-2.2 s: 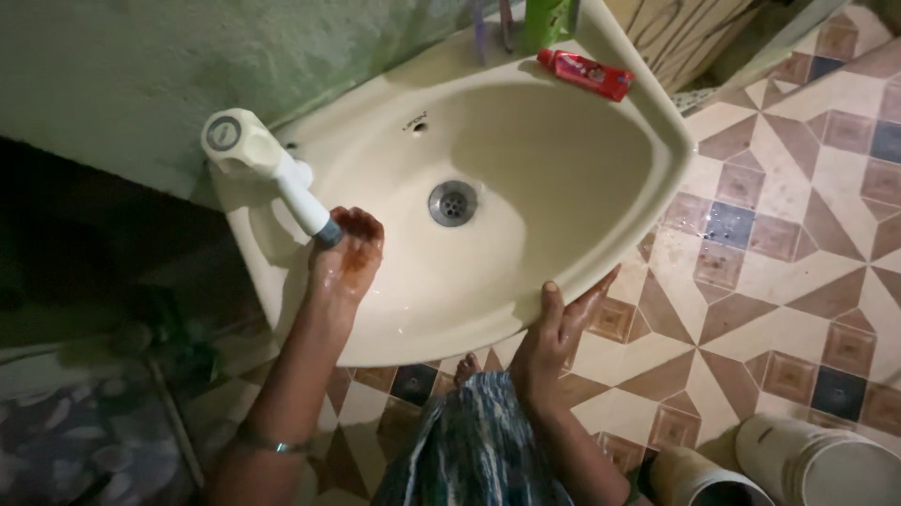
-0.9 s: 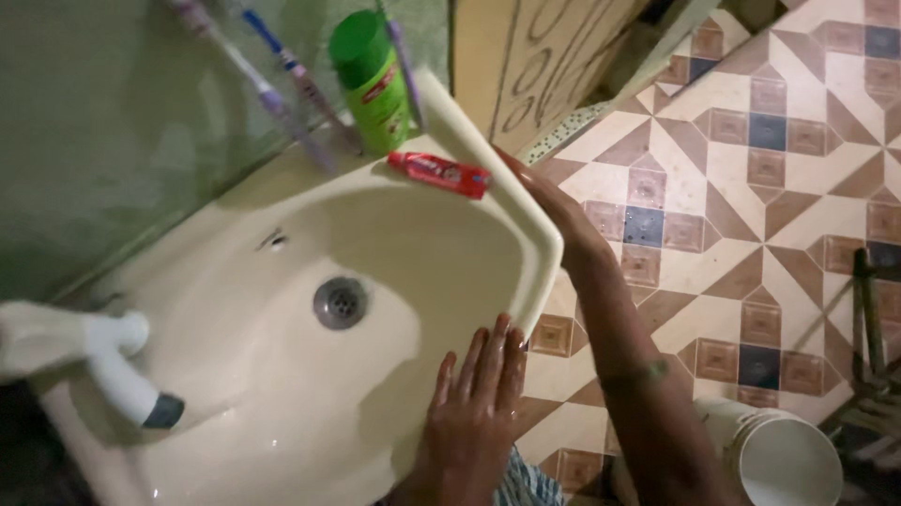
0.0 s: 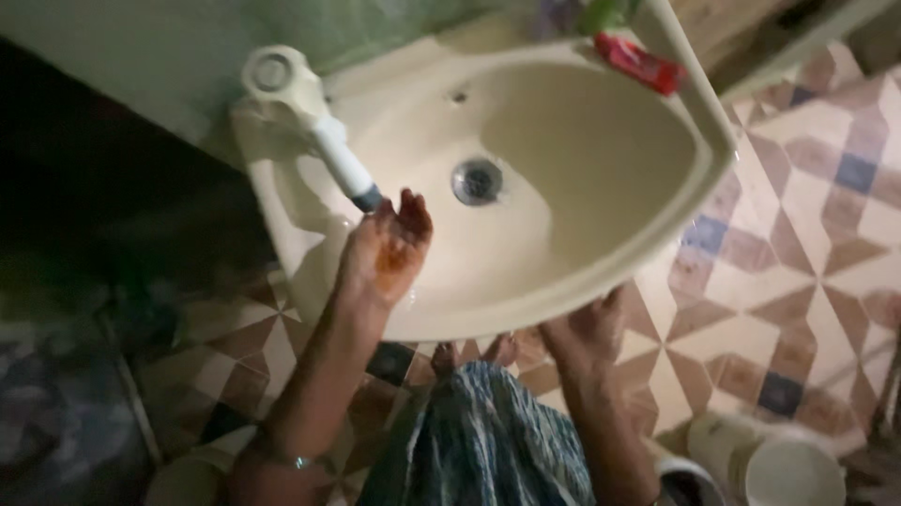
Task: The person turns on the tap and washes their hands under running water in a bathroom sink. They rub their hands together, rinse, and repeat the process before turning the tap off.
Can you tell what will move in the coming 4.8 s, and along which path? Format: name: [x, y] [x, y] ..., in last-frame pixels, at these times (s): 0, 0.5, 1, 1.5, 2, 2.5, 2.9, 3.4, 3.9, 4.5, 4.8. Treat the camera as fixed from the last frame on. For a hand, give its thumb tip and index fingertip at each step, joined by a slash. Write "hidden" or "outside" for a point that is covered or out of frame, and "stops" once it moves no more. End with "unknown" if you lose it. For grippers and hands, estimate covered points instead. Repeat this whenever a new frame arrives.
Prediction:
left hand: [382, 200]/[395, 198] [381, 170]/[381, 177] [408, 378]/[423, 364] [433, 409]/[444, 355] [388, 398]/[411, 353] [345, 171]/[357, 166] [421, 215]/[423, 225] [524, 324]/[530, 273] [441, 270]/[424, 231] [411, 220]/[422, 199] [361, 160]/[365, 165]
right hand: [613, 280]/[571, 255] [636, 303]/[595, 273] [489, 360]/[450, 348] [525, 239]/[505, 225] [556, 240]/[532, 220] [609, 265]/[572, 241] [552, 301]/[518, 281] [685, 223]/[647, 191] [438, 294]/[425, 268] [644, 286]/[600, 256] [595, 298]/[570, 275]

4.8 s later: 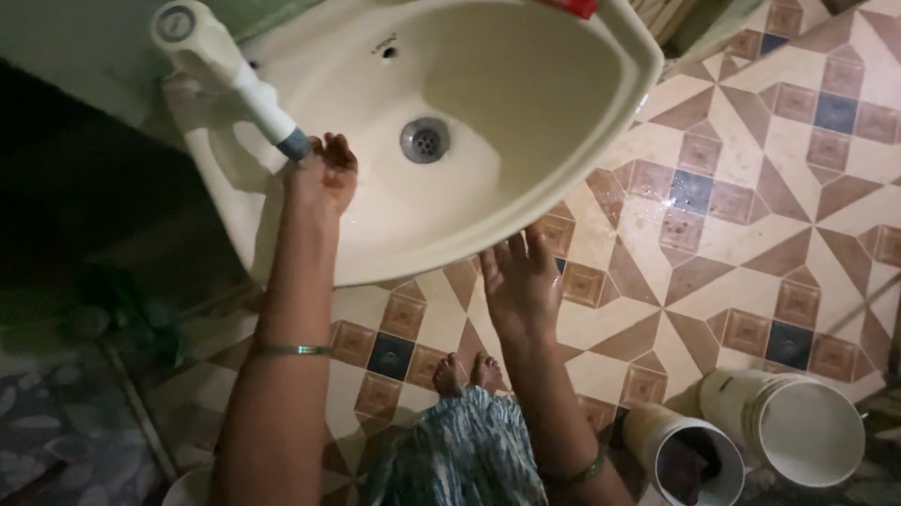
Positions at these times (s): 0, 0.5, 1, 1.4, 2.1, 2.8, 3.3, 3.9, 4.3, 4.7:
left hand: [316, 136]/[320, 139] [543, 242]/[545, 196] [345, 265]/[349, 258] [326, 259]/[320, 266] [201, 170]/[186, 140] [227, 244]/[216, 208] [247, 169]/[190, 125] [278, 277]/[247, 258] [296, 261]/[233, 246] [287, 222]/[229, 180]
right hand: [545, 235]/[521, 218] [562, 208]/[538, 196] [586, 159]/[641, 99] [364, 314]/[365, 265] [436, 247]/[426, 246] [335, 170]/[342, 173] [238, 35]/[246, 71] [301, 225]/[298, 215] [558, 160]/[549, 163] [399, 279]/[386, 265]

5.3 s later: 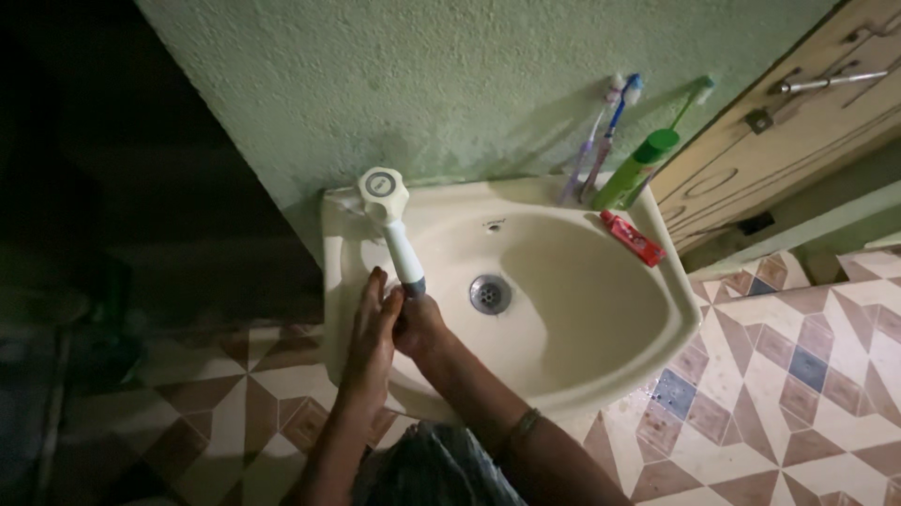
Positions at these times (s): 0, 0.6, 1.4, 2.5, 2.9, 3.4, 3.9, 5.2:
left hand: [395, 292]/[380, 269] [412, 281]/[417, 263] [434, 330]/[430, 295] [403, 288]/[418, 282] [457, 292]/[460, 287] [409, 302]/[423, 301] [408, 293]/[420, 296] [535, 356]/[541, 360]
right hand: [405, 285]/[395, 289] [452, 255]/[461, 209] [423, 282]/[412, 295] [510, 285]/[484, 263] [565, 393]/[544, 374] [550, 266]/[543, 265] [466, 360]/[461, 356] [595, 354]/[591, 351]

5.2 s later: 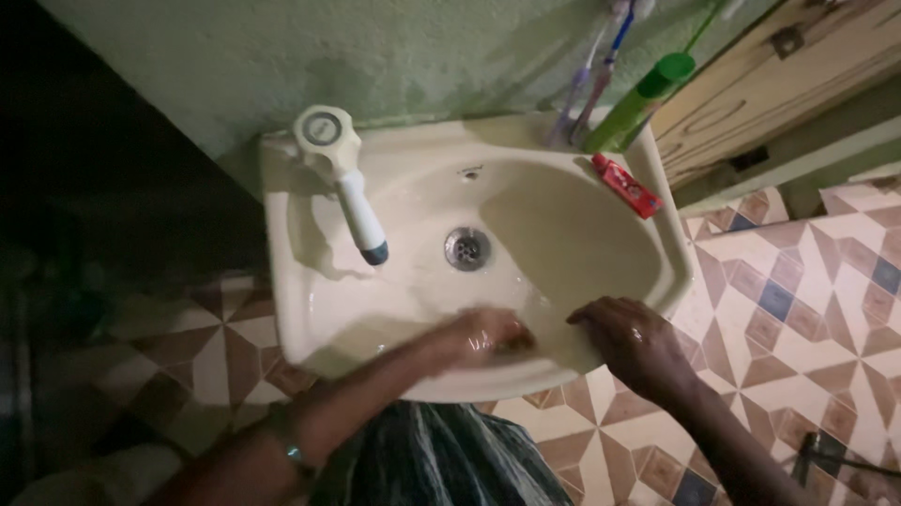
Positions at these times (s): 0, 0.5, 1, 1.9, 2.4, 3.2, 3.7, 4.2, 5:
left hand: [513, 327]/[521, 328] [485, 313]/[483, 255] [549, 386]/[559, 356] [527, 214]/[538, 218] [517, 350]/[523, 310] [572, 338]/[589, 300] [485, 288]/[476, 233] [440, 312]/[448, 258] [397, 366]/[398, 331]
right hand: [579, 327]/[575, 323] [602, 327]/[589, 321] [605, 326]/[592, 324] [606, 320]/[594, 319] [604, 335]/[588, 329] [600, 326]/[594, 324] [600, 324]/[588, 326] [466, 394]/[449, 355] [474, 416]/[441, 369]

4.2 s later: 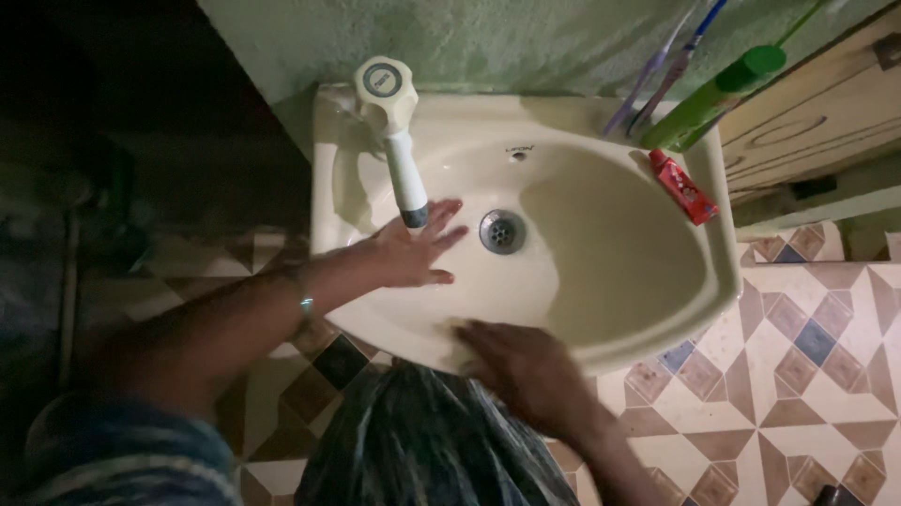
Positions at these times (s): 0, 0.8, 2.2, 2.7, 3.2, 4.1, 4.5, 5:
left hand: [457, 289]/[472, 237] [408, 334]/[414, 300] [379, 333]/[347, 274] [419, 102]/[391, 42] [341, 293]/[319, 224] [332, 248]/[328, 202] [325, 263]/[334, 235] [339, 265]/[353, 240]
right hand: [474, 370]/[462, 330] [479, 395]/[453, 341] [451, 206]/[461, 225] [433, 117]/[404, 128] [415, 169]/[381, 190] [411, 234]/[404, 253] [591, 326]/[576, 322] [501, 362]/[495, 338]

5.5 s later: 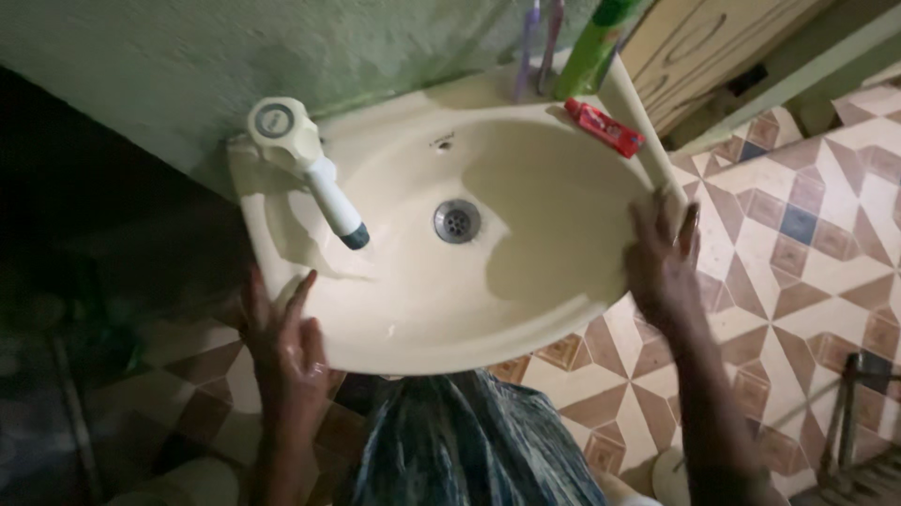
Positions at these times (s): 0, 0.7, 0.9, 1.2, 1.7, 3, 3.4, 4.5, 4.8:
white tap knob: [279, 126] [279, 126] [279, 126] [279, 126] [279, 126] [281, 136] [298, 141] [291, 113] [291, 113]
left hand: [314, 315]/[310, 275] [360, 241]/[364, 238] [372, 263]/[380, 247] [328, 292]/[350, 255] [357, 238]/[377, 227] [296, 141]/[259, 107] [327, 158]/[305, 129] [480, 368]/[464, 316] [486, 349]/[483, 319]
right hand: [627, 251]/[632, 203] [483, 245]/[452, 241] [414, 227]/[386, 241] [376, 206]/[362, 222] [376, 232]/[353, 177] [379, 232]/[370, 242] [412, 197]/[429, 210] [541, 312]/[521, 297] [507, 306]/[500, 307]

